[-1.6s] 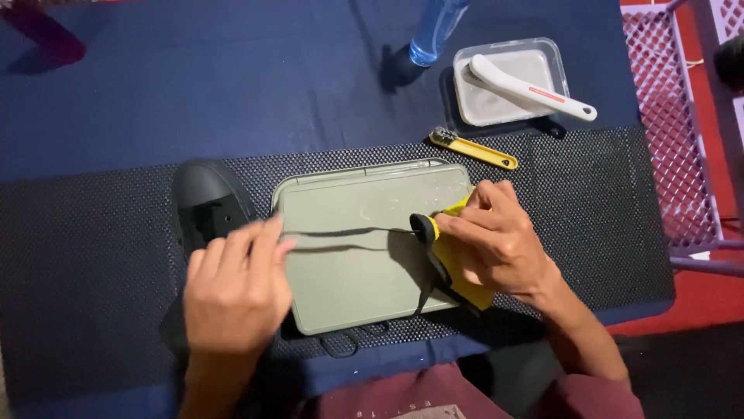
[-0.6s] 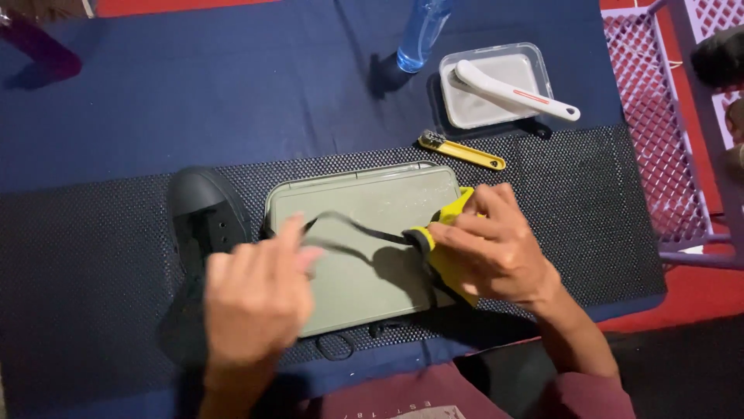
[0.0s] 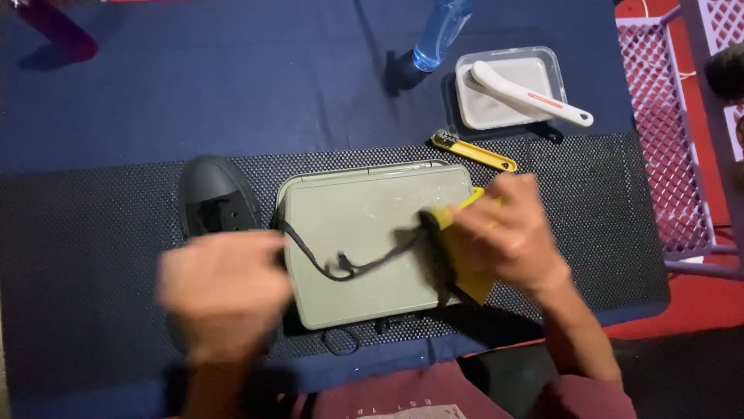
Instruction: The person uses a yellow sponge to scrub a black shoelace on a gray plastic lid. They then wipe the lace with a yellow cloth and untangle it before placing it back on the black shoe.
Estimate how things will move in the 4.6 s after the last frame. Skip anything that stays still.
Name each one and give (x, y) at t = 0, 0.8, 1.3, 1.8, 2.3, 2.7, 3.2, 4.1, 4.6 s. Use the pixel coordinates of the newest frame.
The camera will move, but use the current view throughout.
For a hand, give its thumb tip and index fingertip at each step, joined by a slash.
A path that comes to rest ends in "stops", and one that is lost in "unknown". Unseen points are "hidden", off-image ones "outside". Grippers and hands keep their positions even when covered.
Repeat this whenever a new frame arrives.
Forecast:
black shoelace: (349, 274) (386, 250) (361, 250) (349, 249) (341, 239) (385, 241) (358, 233) (354, 237) (333, 225)
yellow cloth with black trim: (460, 247) (438, 245) (460, 247) (438, 243) (472, 243) (435, 236) (477, 238) (464, 239) (443, 237)
left hand: (249, 238)/(277, 241) (366, 234)/(366, 257) (330, 238)/(309, 212) (409, 255)/(392, 222) (221, 274)/(258, 265) (401, 251)/(373, 211) (264, 254)/(296, 253) (284, 242)/(302, 251) (353, 256)/(380, 258)
right hand: (458, 225)/(450, 213) (431, 246)/(417, 237) (461, 238)/(444, 221) (433, 228)/(424, 223) (474, 215)/(465, 207) (427, 224)/(422, 224) (477, 203)/(467, 205) (448, 215)/(444, 214) (424, 231)/(422, 233)

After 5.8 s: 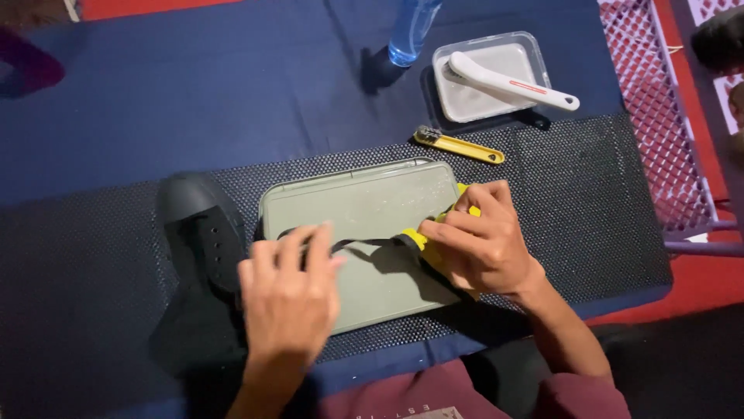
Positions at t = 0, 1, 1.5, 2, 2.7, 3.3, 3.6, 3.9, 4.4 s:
black shoelace: (346, 243) (335, 263) (291, 249) (285, 236) (282, 252) (294, 261) (295, 261) (292, 262) (308, 249)
yellow cloth with black trim: (437, 244) (443, 243) (535, 246) (509, 253) (535, 250) (431, 251) (426, 244) stops
left hand: (342, 256)/(327, 226) (324, 256)/(322, 259) (340, 261)/(340, 254) (355, 265)/(357, 260) (379, 268)/(383, 261) (398, 276)/(401, 268) (386, 266)/(399, 265) (413, 282)/(412, 284) (341, 253)/(358, 268)
right hand: (432, 233)/(424, 230) (479, 254)/(476, 198) (569, 229)/(590, 226) (529, 274)/(553, 259) (578, 277)/(596, 261) (433, 279)/(434, 266) (406, 273)/(411, 258) (428, 267)/(430, 258) (424, 264)/(420, 254)

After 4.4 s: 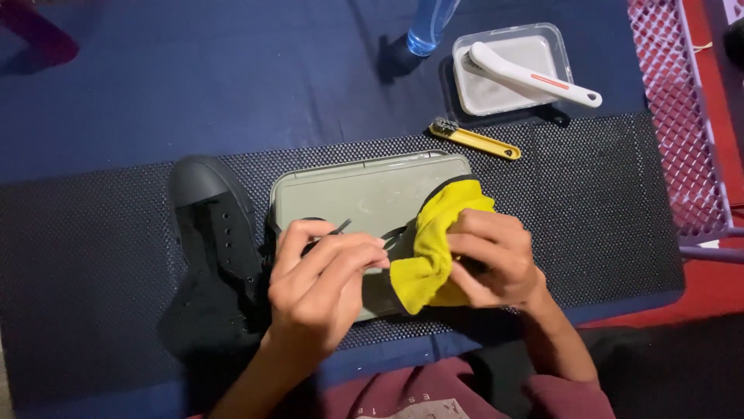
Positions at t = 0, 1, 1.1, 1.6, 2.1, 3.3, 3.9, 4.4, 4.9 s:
black shoelace: (325, 237) (375, 256) (370, 248) (303, 232) (311, 244) (331, 259) (400, 248) (297, 253) (402, 242)
yellow cloth with black trim: (442, 239) (451, 233) (449, 233) (434, 229) (451, 230) (463, 233) stops
left hand: (361, 243)/(377, 259) (318, 246)/(302, 293) (320, 246)/(314, 293) (356, 231)/(374, 239) (404, 253)/(387, 294) (428, 283)/(417, 277) (415, 255)/(403, 197) (405, 266)/(393, 277) (395, 242)/(396, 212)
right hand: (442, 258)/(437, 247) (455, 274)/(449, 252) (447, 262)/(446, 247) (428, 277)/(440, 252) (441, 265)/(439, 247) (458, 269)/(452, 258) (461, 239)/(466, 244) (452, 253)/(452, 249) (462, 241)/(468, 248)

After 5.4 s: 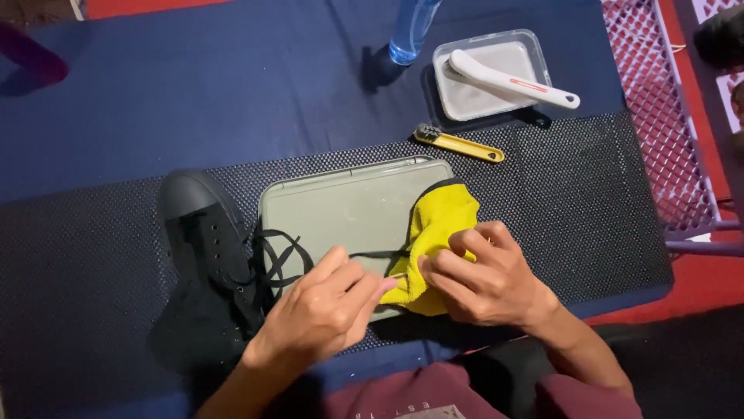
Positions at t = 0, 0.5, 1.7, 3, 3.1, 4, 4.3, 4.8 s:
black shoelace: (288, 256) (292, 227) (302, 258) (377, 283) (370, 269) (319, 269) (326, 274) (384, 277)
yellow cloth with black trim: (436, 242) (443, 235) (439, 234) (457, 239) (474, 241) (449, 239) (443, 233) (457, 239)
left hand: (395, 283)/(363, 302) (423, 263)/(414, 218) (393, 267)/(375, 287) (349, 318)/(350, 295) (312, 293)/(269, 326) (403, 271)/(433, 249) (402, 282)/(421, 272) (360, 299)/(360, 295)
right hand: (433, 273)/(428, 265) (444, 234)/(451, 237) (428, 254)/(430, 253) (464, 256)/(457, 253) (488, 221)/(486, 219) (475, 261)/(471, 255) (457, 255)/(451, 251) (466, 235)/(467, 240)

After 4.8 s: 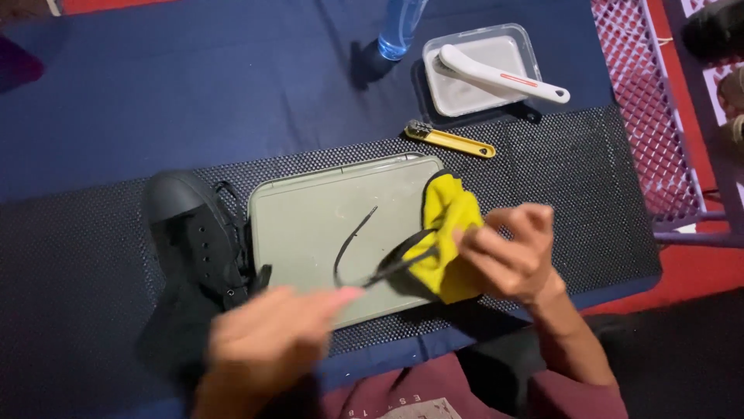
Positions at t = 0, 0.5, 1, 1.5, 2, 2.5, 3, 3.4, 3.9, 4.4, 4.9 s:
black shoelace: (374, 278) (319, 245) (354, 253) (295, 261) (272, 262) (280, 273) (203, 242) (300, 275) (336, 244) (354, 237) (366, 231)
yellow cloth with black trim: (448, 239) (441, 232) (476, 216) (439, 238) (522, 206) (490, 208) stops
left hand: (351, 302)/(350, 298) (422, 266)/(413, 242) (299, 253)/(280, 265) (395, 275)/(364, 287) (241, 279)/(246, 273) (282, 310)/(283, 301) (155, 284)/(158, 260) (90, 288)/(115, 278) (199, 274)/(203, 262) (242, 245)/(239, 224) (284, 279)/(290, 262)
right hand: (457, 233)/(459, 238) (446, 251)/(442, 252) (500, 215)/(495, 241) (446, 245)/(454, 261) (544, 251)/(555, 206) (407, 264)/(395, 242) (359, 330)/(344, 299) (535, 223)/(531, 200) (610, 174)/(616, 158) (530, 213)/(531, 201) (498, 220)/(483, 218)

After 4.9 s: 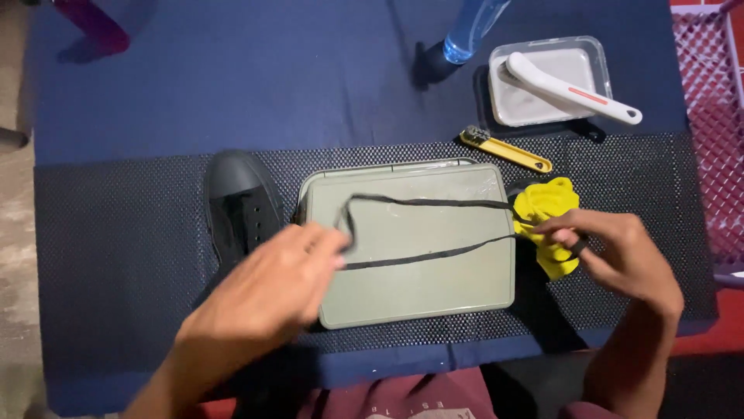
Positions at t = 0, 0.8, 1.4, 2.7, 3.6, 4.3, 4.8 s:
black shoelace: (418, 230) (383, 239) (417, 248) (435, 273) (430, 234) (418, 240) (409, 241)
left hand: (338, 267)/(343, 251) (117, 218)/(139, 217) (239, 266)/(244, 246) (456, 302)/(443, 292) (360, 253)/(357, 242) (334, 271)/(310, 258) (320, 260)/(321, 231)
right hand: (556, 237)/(539, 233) (613, 279)/(609, 269) (707, 212)/(710, 210) (567, 329)/(509, 129) (526, 236)/(513, 224) (524, 246)/(514, 214) (515, 238)/(508, 206)

